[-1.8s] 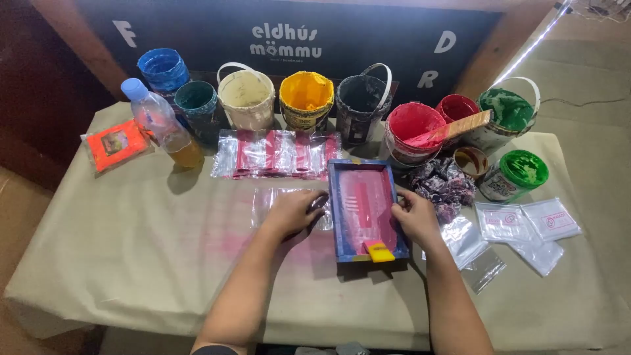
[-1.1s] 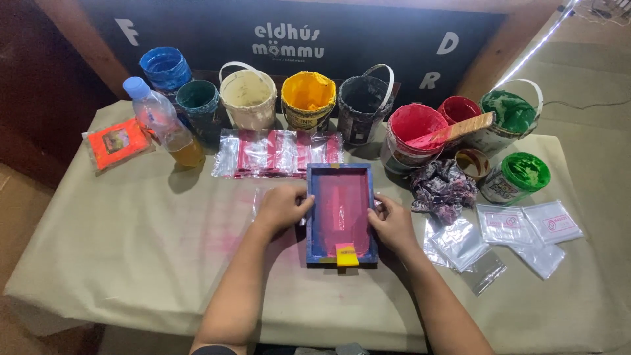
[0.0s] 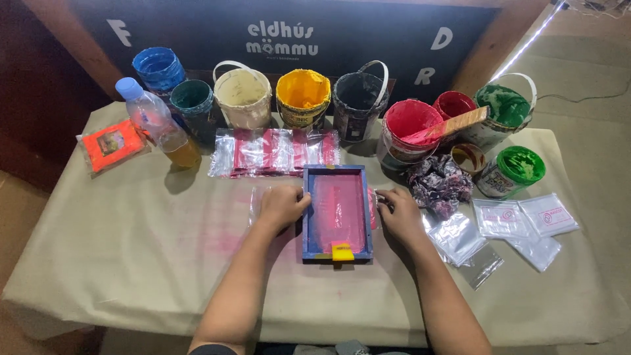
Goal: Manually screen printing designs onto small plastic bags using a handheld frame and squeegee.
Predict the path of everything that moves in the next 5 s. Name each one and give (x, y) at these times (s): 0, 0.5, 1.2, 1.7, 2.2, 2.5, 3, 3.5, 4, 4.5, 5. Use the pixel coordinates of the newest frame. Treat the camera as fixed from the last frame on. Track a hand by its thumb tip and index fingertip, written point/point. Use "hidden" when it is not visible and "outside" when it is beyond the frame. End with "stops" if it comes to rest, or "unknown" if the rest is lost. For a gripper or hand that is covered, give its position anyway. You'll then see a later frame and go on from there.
left hand: (312, 195)/(297, 205) (313, 197)/(300, 206) (311, 196)/(298, 206) (312, 195)/(299, 204) (312, 195)/(299, 203) (312, 196)/(301, 201) (310, 195)/(301, 200) (288, 188)/(281, 190) (306, 194)/(304, 178) (310, 205)/(307, 178) (312, 215)/(306, 186)
right hand: (380, 205)/(377, 192) (376, 204)/(369, 194) (379, 207)/(376, 195) (373, 208)/(369, 194) (372, 207)/(368, 194) (373, 207)/(368, 194) (381, 204)/(377, 190) (386, 202)/(385, 190) (378, 205)/(376, 195) (341, 271)/(339, 249) (342, 269)/(343, 252)

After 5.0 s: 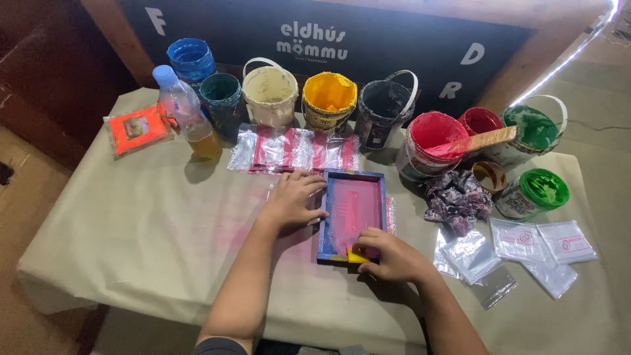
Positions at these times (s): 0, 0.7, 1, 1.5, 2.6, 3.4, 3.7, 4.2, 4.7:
small yellow squeegee: (357, 255) (368, 193) (357, 192) (360, 246) (361, 240) (350, 239) (356, 235) (355, 216) (369, 208)
left hand: (329, 217)/(325, 187) (325, 236)/(327, 190) stops
right hand: (356, 274)/(358, 256) (368, 195)/(369, 190) (358, 196)/(353, 193) (367, 250)/(357, 244) (370, 246)/(356, 240) (360, 240)/(345, 236) (365, 238)/(353, 233) (362, 218)/(351, 215) (377, 215)/(368, 208)

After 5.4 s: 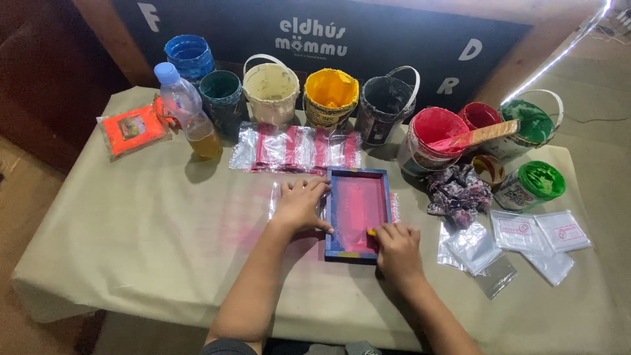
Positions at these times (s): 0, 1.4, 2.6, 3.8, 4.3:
small yellow squeegee: (373, 233) (369, 229) (371, 209) (360, 213) (356, 206)
right hand: (381, 241)/(374, 233) (377, 234)/(371, 230) (379, 214)/(365, 206) (371, 218)/(357, 214) (365, 207)/(352, 204)

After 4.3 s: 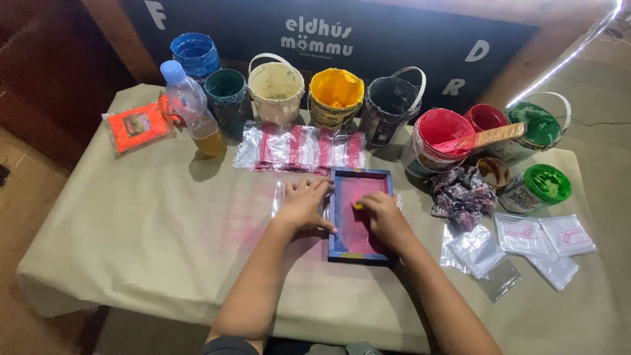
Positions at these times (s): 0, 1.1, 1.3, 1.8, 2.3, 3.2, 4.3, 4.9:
small yellow squeegee: (359, 206) (370, 201) (370, 230) (381, 190) (378, 217) (363, 202) (374, 181) (373, 242)
right hand: (369, 207)/(356, 204) (377, 205)/(367, 198) (377, 234)/(366, 227) (388, 194)/(380, 189) (382, 219)/(375, 216) (366, 206)/(364, 203) (380, 183)/(375, 181) (382, 248)/(373, 238)

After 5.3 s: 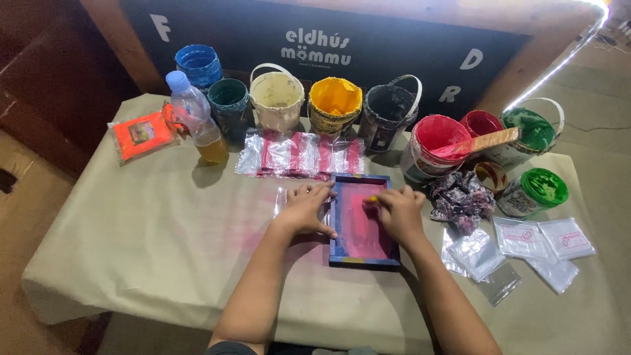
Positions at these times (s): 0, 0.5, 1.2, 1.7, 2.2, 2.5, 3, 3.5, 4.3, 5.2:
small yellow squeegee: (373, 199) (365, 218) (369, 211) (358, 210) (365, 252) (358, 203) (353, 233) (367, 221) (369, 254) (376, 211)
right hand: (381, 204)/(375, 199) (372, 224)/(363, 215) (371, 213)/(367, 212) (365, 216)/(358, 208) (372, 255)/(364, 248) (360, 207)/(356, 203) (359, 238)/(353, 230) (371, 222)/(364, 223) (376, 260)/(366, 251) (383, 213)/(375, 209)

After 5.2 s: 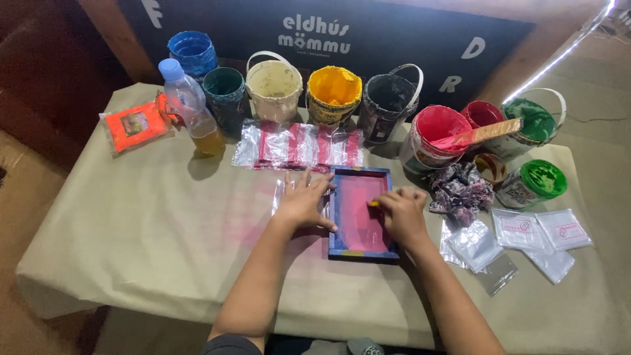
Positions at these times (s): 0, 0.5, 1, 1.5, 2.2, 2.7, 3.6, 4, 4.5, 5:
small yellow squeegee: (375, 203) (375, 238) (361, 220) (362, 209) (380, 206) (372, 189) (366, 234) (371, 182) (369, 233) (369, 188)
left hand: (339, 233)/(331, 191) (338, 233)/(333, 175) (339, 234)/(333, 191) (339, 233)/(333, 191) (339, 228)/(334, 192) (341, 228)/(332, 194) (342, 230)/(336, 193) stops
right hand: (381, 205)/(374, 201) (383, 247)/(375, 241) (361, 223)/(362, 221) (366, 212)/(361, 206) (386, 209)/(380, 206) (382, 194)/(374, 190) (372, 240)/(367, 235) (379, 185)/(371, 180) (378, 238)/(368, 231) (375, 191)/(367, 188)

